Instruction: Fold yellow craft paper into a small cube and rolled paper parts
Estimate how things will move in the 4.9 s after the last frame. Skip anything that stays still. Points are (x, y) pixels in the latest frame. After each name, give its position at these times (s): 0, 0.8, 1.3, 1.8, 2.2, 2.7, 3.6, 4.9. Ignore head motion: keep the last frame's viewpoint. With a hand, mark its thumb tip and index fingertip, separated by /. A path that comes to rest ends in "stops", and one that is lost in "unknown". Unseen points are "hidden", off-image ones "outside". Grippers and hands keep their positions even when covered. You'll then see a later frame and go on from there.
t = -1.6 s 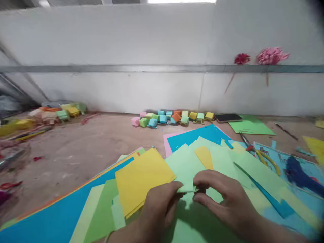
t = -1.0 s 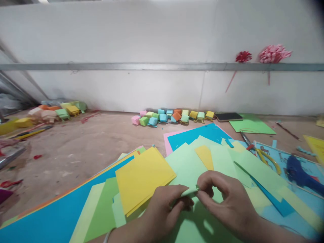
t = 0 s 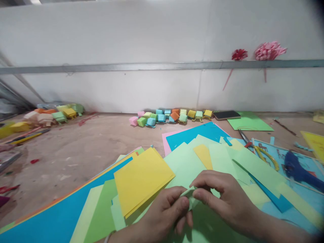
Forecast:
light green folded paper: (189, 194) (192, 197) (191, 192) (192, 193) (192, 199) (190, 201) (188, 201) (190, 196)
left hand: (191, 196)/(190, 217) (193, 192)/(189, 222) (193, 191)/(189, 207) (193, 191)/(187, 211) (195, 201)/(188, 213) (175, 212)/(175, 221) (176, 221)/(182, 211) (183, 201)/(186, 202)
right hand: (194, 189)/(193, 197) (194, 189)/(195, 199) (199, 171)/(203, 182) (197, 173)/(196, 180) (200, 179)/(203, 191) (204, 193)/(199, 194) (207, 210)/(195, 190) (230, 210)/(220, 217)

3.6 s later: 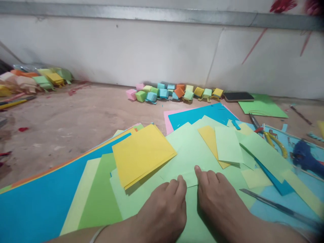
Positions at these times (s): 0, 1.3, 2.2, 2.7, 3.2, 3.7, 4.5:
light green folded paper: (189, 179) (192, 176) (187, 173) (186, 175) (187, 174) (189, 174) (190, 168)
left hand: (177, 197)/(183, 188) (185, 180)/(188, 181) (179, 175)/(184, 180) (177, 175)/(187, 177) (176, 173)/(188, 174) (177, 172)/(183, 172) (183, 178)/(185, 181)
right hand: (207, 188)/(196, 169) (233, 191)/(222, 197) (195, 171)/(189, 170) (195, 166)/(190, 168) (196, 167)/(193, 172) (214, 190)/(197, 178) (220, 170)/(202, 155)

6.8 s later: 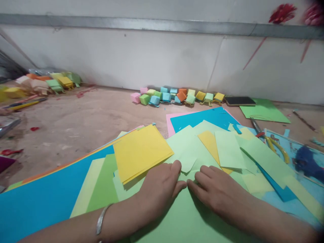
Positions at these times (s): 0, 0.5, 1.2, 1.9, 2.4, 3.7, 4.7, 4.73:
light green folded paper: (186, 174) (191, 174) (189, 173) (197, 166) (196, 181) (186, 171) (188, 164) (189, 164)
left hand: (181, 180)/(175, 178) (177, 184)/(170, 180) (158, 207)/(167, 203) (191, 223)/(190, 192) (194, 197)/(189, 173) (171, 171)/(178, 173) (178, 166)/(179, 169) (179, 166)/(182, 169)
right hand: (197, 184)/(198, 188) (215, 206)/(207, 190) (218, 204)/(218, 201) (218, 204)/(217, 211) (215, 169)/(207, 173) (199, 166)/(200, 171) (194, 162)/(200, 164) (194, 161)/(200, 164)

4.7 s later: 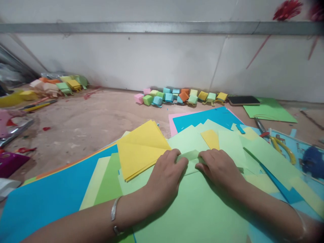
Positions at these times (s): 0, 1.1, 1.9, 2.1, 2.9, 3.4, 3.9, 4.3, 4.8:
light green folded paper: (191, 163) (187, 166) (193, 168) (195, 172) (212, 144) (189, 175) (190, 182) (194, 186) (195, 191)
left hand: (182, 166)/(184, 168) (178, 198)/(173, 200) (179, 175)/(181, 172) (178, 172)/(179, 182) (208, 193)/(195, 166) (189, 176)/(194, 163) (194, 166)/(195, 169) (190, 177)/(196, 180) (192, 178)/(192, 180)
right hand: (196, 161)/(203, 163) (221, 175)/(210, 167) (225, 174)/(216, 179) (215, 176)/(209, 186) (213, 168)/(206, 153) (202, 172)/(208, 163) (200, 171)/(199, 175) (200, 171)/(198, 176) (198, 177)/(200, 182)

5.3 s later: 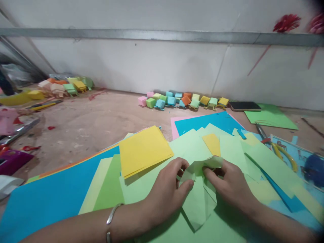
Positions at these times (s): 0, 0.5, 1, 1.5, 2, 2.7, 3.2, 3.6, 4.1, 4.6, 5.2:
light green folded paper: (199, 189) (195, 195) (198, 197) (198, 200) (200, 203) (205, 203) (201, 206) (202, 208) (194, 206) (189, 205) (195, 202)
left hand: (190, 181)/(189, 176) (184, 181)/(193, 180) (192, 172)/(193, 175) (199, 175)/(200, 179) (196, 175)/(212, 190) (200, 182)/(212, 189) (196, 194)/(198, 187) (195, 192)/(200, 192) (191, 187)/(196, 187) (199, 176)/(200, 173) (192, 163)/(216, 194)
right hand: (205, 167)/(204, 172) (203, 178)/(199, 181) (207, 178)/(199, 181) (202, 184)/(201, 187) (206, 188)/(201, 189) (209, 183)/(199, 187) (204, 186)/(211, 192) (207, 181)/(209, 197) (202, 197)/(202, 198) (208, 183)/(212, 203) (205, 179)/(204, 186)

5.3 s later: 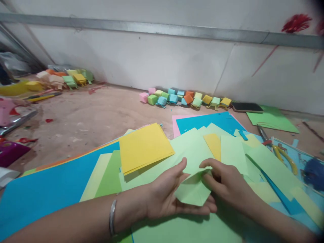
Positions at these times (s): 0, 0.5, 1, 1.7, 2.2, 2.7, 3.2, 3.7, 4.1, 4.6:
light green folded paper: (195, 188) (195, 165) (195, 168) (201, 176) (202, 174) (200, 176) (203, 193) (206, 194) (205, 191) (205, 191)
left hand: (191, 157)/(215, 189) (204, 187)/(198, 164) (194, 179)/(198, 165) (190, 188)/(206, 177) (190, 184)/(195, 181) (194, 182)/(197, 167) (204, 177)/(213, 185) (206, 182)/(215, 185) (202, 174)/(212, 181) (210, 193)/(208, 190)
right hand: (207, 175)/(200, 173) (196, 174)/(194, 177) (205, 173)/(206, 173) (206, 176)/(205, 171) (208, 174)/(201, 172) (205, 174)/(199, 169) (208, 184)/(196, 179) (210, 181)/(218, 194) (212, 180)/(213, 189) (208, 180)/(212, 191)

